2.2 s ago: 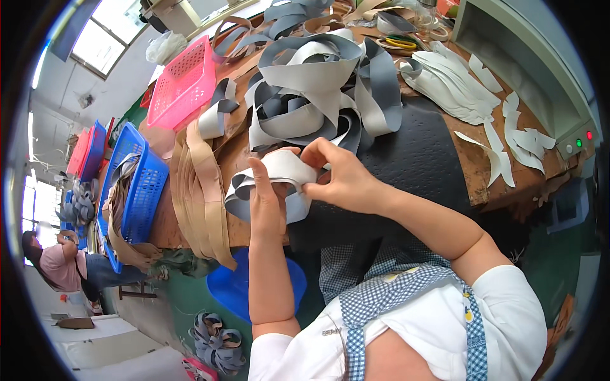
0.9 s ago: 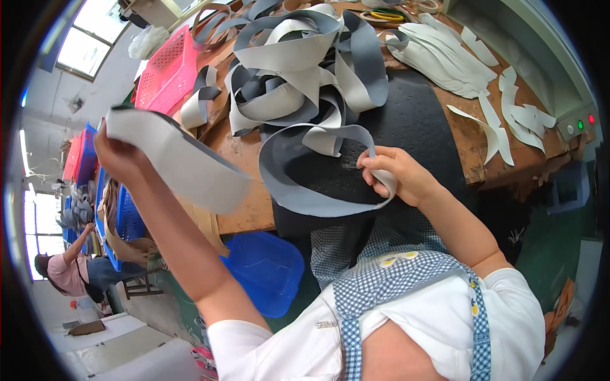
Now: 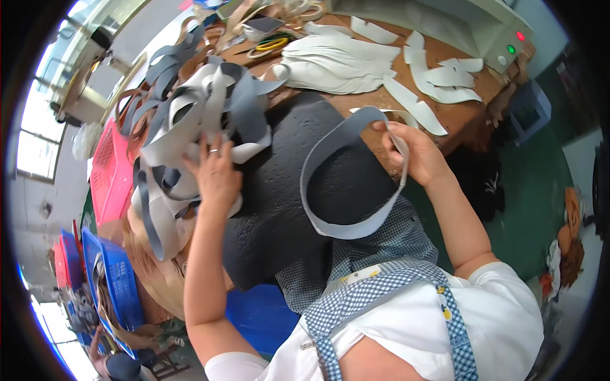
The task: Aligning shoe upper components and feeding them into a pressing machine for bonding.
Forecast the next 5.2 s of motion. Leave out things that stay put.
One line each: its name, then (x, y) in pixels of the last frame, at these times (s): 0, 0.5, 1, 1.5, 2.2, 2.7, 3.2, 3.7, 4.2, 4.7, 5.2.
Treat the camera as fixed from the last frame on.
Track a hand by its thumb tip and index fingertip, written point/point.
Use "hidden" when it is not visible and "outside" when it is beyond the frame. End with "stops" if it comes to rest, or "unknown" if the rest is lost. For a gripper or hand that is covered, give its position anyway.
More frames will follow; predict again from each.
gray and white shoe upper loop: (353, 173) (342, 165) (318, 145) (282, 118) (310, 151) (312, 151) (300, 172) (291, 128) (303, 138) stops
pile of gray and white loops: (205, 124) (192, 117) (197, 125) stops
white notched reinforcement piece: (396, 113) (396, 113) (396, 113) (396, 113) (396, 113) (396, 113) (396, 113) (396, 113) (398, 121) (399, 0) (398, 6)
left hand: (226, 170)/(229, 143) (174, 166)/(182, 143) (293, 195)/(278, 160) (302, 202)/(303, 190) (356, 185)/(348, 166) (276, 170)/(272, 163) (287, 143)/(277, 137) (224, 150)/(227, 126) (243, 206)/(233, 196) (260, 224)/(252, 217) (264, 223)/(256, 215)
right hand: (394, 123)/(378, 129) (372, 106)/(351, 105) (318, 91)/(294, 83) (304, 68)/(277, 63) (384, 125)/(379, 124) (383, 129)/(381, 120) (329, 238)/(315, 197) (330, 184)/(324, 167) (415, 129)/(418, 117) (402, 9)/(397, 9) (402, 3)/(402, 6)

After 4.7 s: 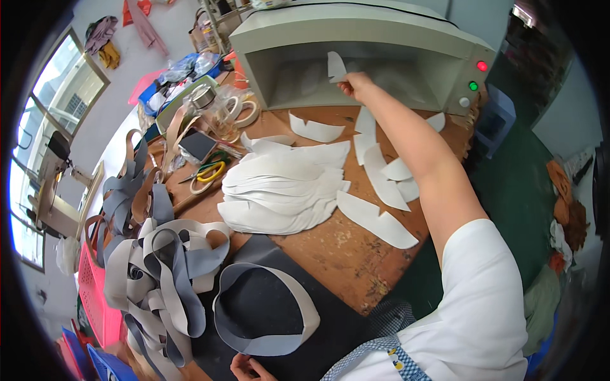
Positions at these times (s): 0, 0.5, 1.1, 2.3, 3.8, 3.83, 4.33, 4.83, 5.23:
white notched reinforcement piece: hidden hidden hidden (309, 117) (141, 329) (143, 337) (274, 362) (285, 358) (350, 361)
white notched reinforcement piece: (315, 130) (315, 130) (315, 130) (315, 130) (326, 211) (336, 201) (339, 223) stops
left hand: (250, 359)/(241, 355) (254, 359)/(244, 354) (255, 361)/(247, 357) (243, 358)/(236, 353) (117, 348)/(110, 320) (116, 351)/(111, 323) (235, 362)/(277, 346) (250, 355)/(274, 340) outside/(361, 371)
right hand: (341, 77)/(336, 80) (340, 68)/(341, 72) (305, 92)/(307, 93) (303, 54)/(305, 56) (356, 217)/(337, 203) (359, 206)/(340, 190) (305, 351)/(285, 342) (323, 360)/(303, 347) (373, 323)/(352, 353)

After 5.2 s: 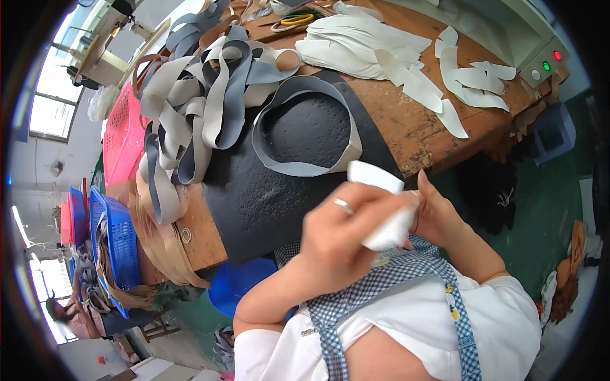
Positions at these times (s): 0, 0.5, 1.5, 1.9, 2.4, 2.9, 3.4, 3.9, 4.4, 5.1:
gray and white shoe upper loop: (306, 127) (314, 126) (299, 124) (298, 124) (302, 122) (301, 119) (289, 128) (284, 129) (302, 135) (327, 98)
white notched reinforcement piece: (383, 202) (415, 151) (346, 143) (342, 144) (325, 149) (319, 149) (313, 160) (308, 165) (313, 175) (324, 130)
left hand: (384, 228)/(401, 200) (351, 160)/(346, 133) (320, 156)/(331, 150) (318, 158)/(329, 153) (307, 164)/(308, 157) (300, 167)/(302, 161) (315, 171)/(315, 167) (316, 180)/(309, 167) (312, 191)/(305, 180) (316, 161)/(297, 164)
right hand: (417, 172)/(381, 205) (410, 149)/(400, 132) (343, 149)/(348, 130) (338, 152)/(346, 134) (331, 139)/(334, 125) (327, 139)/(327, 123) (319, 157)/(321, 138) (319, 156)/(324, 135) (329, 133)/(334, 113) (332, 160)/(328, 139)

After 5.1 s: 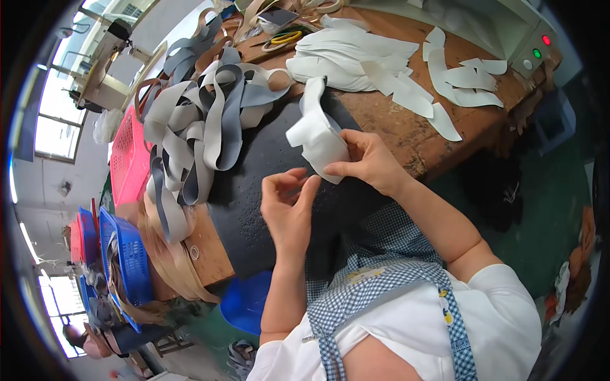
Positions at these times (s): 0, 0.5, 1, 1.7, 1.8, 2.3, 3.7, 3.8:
gray and white shoe upper loop: (316, 114) (327, 129) (322, 139) (324, 138) (324, 139) (327, 138) (305, 150) (305, 151)
white notched reinforcement piece: (319, 145) (343, 168) (343, 186) (317, 180) (319, 180) (333, 184) (320, 164) (319, 164)
left hand: (313, 175)/(295, 178) (349, 197)/(331, 183) (348, 196)/(343, 196) (314, 164)/(304, 158) (317, 164)/(307, 158) (336, 169)/(324, 163) (318, 164)/(319, 153) (325, 172)/(321, 156)
right hand: (328, 173)/(323, 153) (360, 141)/(341, 143) (332, 151)/(331, 164) (340, 199)/(327, 173) (341, 201)/(328, 175) (344, 198)/(335, 176) (329, 156)/(334, 161) (327, 153)/(331, 159)

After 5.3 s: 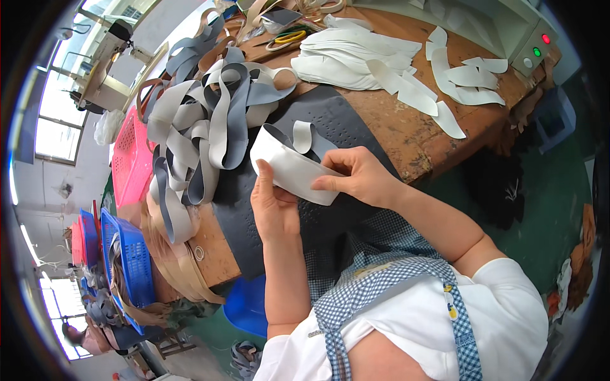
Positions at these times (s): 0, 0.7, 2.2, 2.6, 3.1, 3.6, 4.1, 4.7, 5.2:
gray and white shoe upper loop: (295, 160) (313, 169) (299, 130) (334, 135) (316, 145) stops
white notched reinforcement piece: (297, 176) (316, 179) hidden hidden hidden hidden hidden hidden hidden
tan lining strip: hidden hidden hidden hidden (171, 252) (134, 247) (161, 310) (283, 235) (358, 234)
left hand: (256, 163)/(273, 158) (291, 167)/(295, 157) (267, 188)/(241, 162) (190, 237)/(178, 237) (185, 253)/(181, 255) (118, 264)/(114, 258) (149, 327)/(144, 320) (264, 268)/(257, 257) (322, 254)/(321, 239)
right hand: (316, 185)/(321, 184) (317, 167)/(321, 170) (334, 84)/(323, 76) (375, 78)/(356, 63) (370, 109)/(356, 98) (313, 170)/(299, 168) (290, 230)/(280, 231) (293, 207)/(281, 214) (386, 257)/(370, 243)

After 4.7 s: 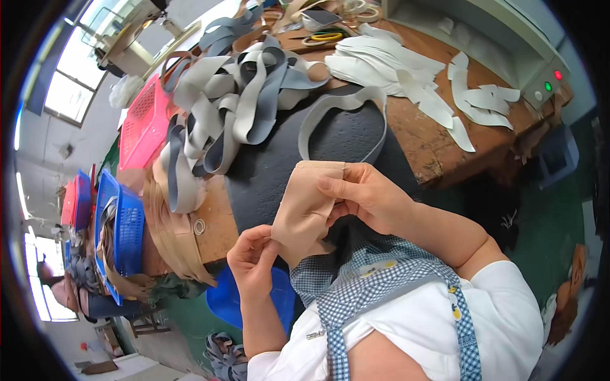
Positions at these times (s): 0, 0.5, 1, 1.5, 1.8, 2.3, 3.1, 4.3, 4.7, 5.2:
gray and white shoe upper loop: (343, 129) (343, 129) (349, 137) (336, 143) (339, 160) (338, 167) stops
tan lining strip: (305, 208) (376, 217) (409, 227) (358, 195) (339, 188) (336, 197) (339, 223) stops
left hand: (276, 242)/(271, 229) (336, 235)/(338, 219) (333, 166)/(331, 154) (325, 161)/(324, 148) (333, 203)/(333, 189) (335, 197)/(327, 178) (333, 196)/(330, 180) (333, 199)/(327, 183) (333, 199)/(326, 183) (328, 199)/(325, 188)
right hand: (324, 177)/(308, 185) (402, 239)/(387, 226) (421, 229)/(416, 245) (360, 158)/(351, 161) (357, 167)/(339, 164) (355, 182)/(339, 178) (354, 184)/(341, 171) (352, 186)/(340, 174) (349, 188)/(337, 176) (348, 190)/(338, 178)

